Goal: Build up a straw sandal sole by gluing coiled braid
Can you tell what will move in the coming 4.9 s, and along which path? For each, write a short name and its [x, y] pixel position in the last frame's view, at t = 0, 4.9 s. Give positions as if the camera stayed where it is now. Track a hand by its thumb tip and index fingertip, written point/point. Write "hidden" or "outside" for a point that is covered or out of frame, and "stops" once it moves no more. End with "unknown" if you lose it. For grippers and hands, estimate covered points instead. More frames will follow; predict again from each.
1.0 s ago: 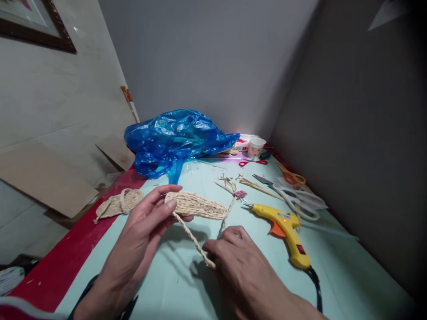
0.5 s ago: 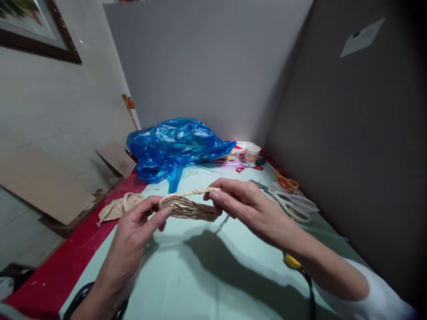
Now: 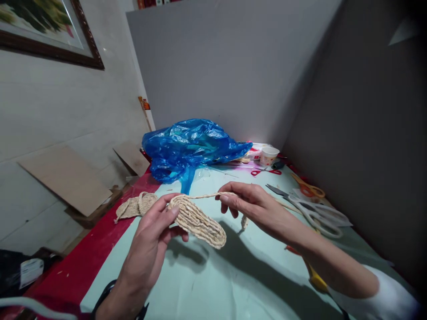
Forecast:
coiled straw sandal sole with braid tail: [197, 222] [206, 276]
yellow hot glue gun: [314, 274] [237, 187]
left hand: [184, 203]/[184, 197] [210, 227]/[217, 210]
right hand: [220, 194]/[220, 207] [216, 203]/[225, 193]

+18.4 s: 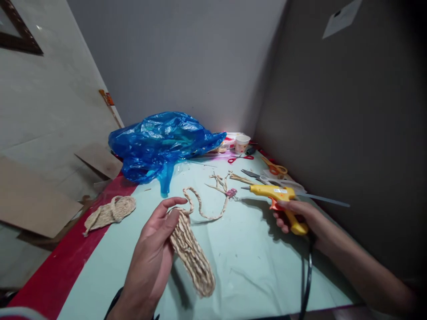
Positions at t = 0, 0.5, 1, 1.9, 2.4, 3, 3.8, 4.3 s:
coiled straw sandal sole with braid tail: [191, 253] [174, 244] [155, 229] [183, 244] [186, 240] [182, 239] [175, 236] [176, 231]
left hand: [182, 206]/[181, 199] [162, 205]/[160, 203] [146, 199]/[145, 197] [166, 205]/[169, 205] [166, 205]/[169, 206] [166, 207]/[169, 208] [158, 204]/[161, 205] [158, 202]/[161, 203]

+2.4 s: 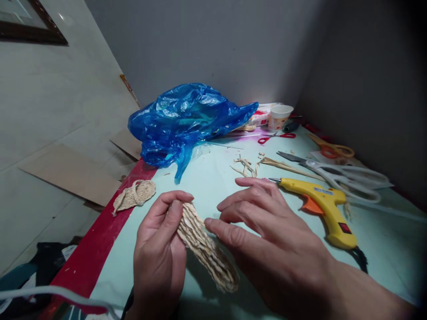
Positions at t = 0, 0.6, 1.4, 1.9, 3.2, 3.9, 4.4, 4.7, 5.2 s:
coiled straw sandal sole with braid tail: [206, 247] [200, 244] [192, 237] [193, 231] [195, 214] [200, 195] [196, 224] [212, 240] [229, 211]
left hand: [180, 198]/[184, 199] [181, 200]/[185, 202] [172, 195]/[176, 196] [172, 193]/[175, 195] [193, 198]/[188, 185] [175, 200]/[187, 185] [184, 202]/[186, 183] [212, 209]/[212, 184] [235, 211]/[221, 189]
right hand: [230, 231]/[211, 232] [224, 234]/[215, 243] [209, 261]/[191, 232] [208, 254]/[195, 220] [216, 232]/[205, 217] [244, 219]/[219, 204] [221, 233]/[213, 196] [219, 216]/[217, 189] [237, 189]/[231, 176]

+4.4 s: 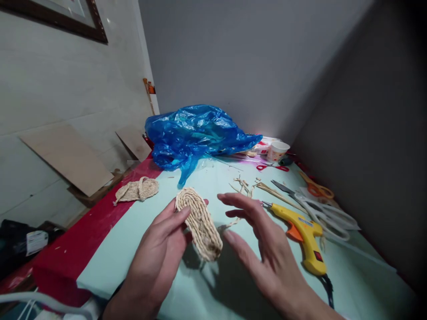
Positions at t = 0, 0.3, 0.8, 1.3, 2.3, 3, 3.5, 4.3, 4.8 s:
coiled straw sandal sole with braid tail: [199, 224] [212, 240] [229, 219] [234, 214] [254, 195] [244, 189] [238, 179] [232, 211] [230, 210]
left hand: [194, 202]/[195, 187] [217, 213]/[217, 193] [235, 219]/[223, 200] [220, 207]/[214, 192] [252, 237]/[231, 197] [233, 227]/[223, 208] [215, 217]/[205, 188] [206, 220]/[206, 208] [213, 226]/[209, 210]
right hand: [225, 232]/[222, 201] [223, 218]/[222, 198] [239, 201]/[234, 190] [236, 196]/[235, 194] [272, 167]/[270, 153] [261, 162]/[261, 154] [251, 157]/[255, 152] [244, 190]/[244, 180] [241, 188]/[243, 180]

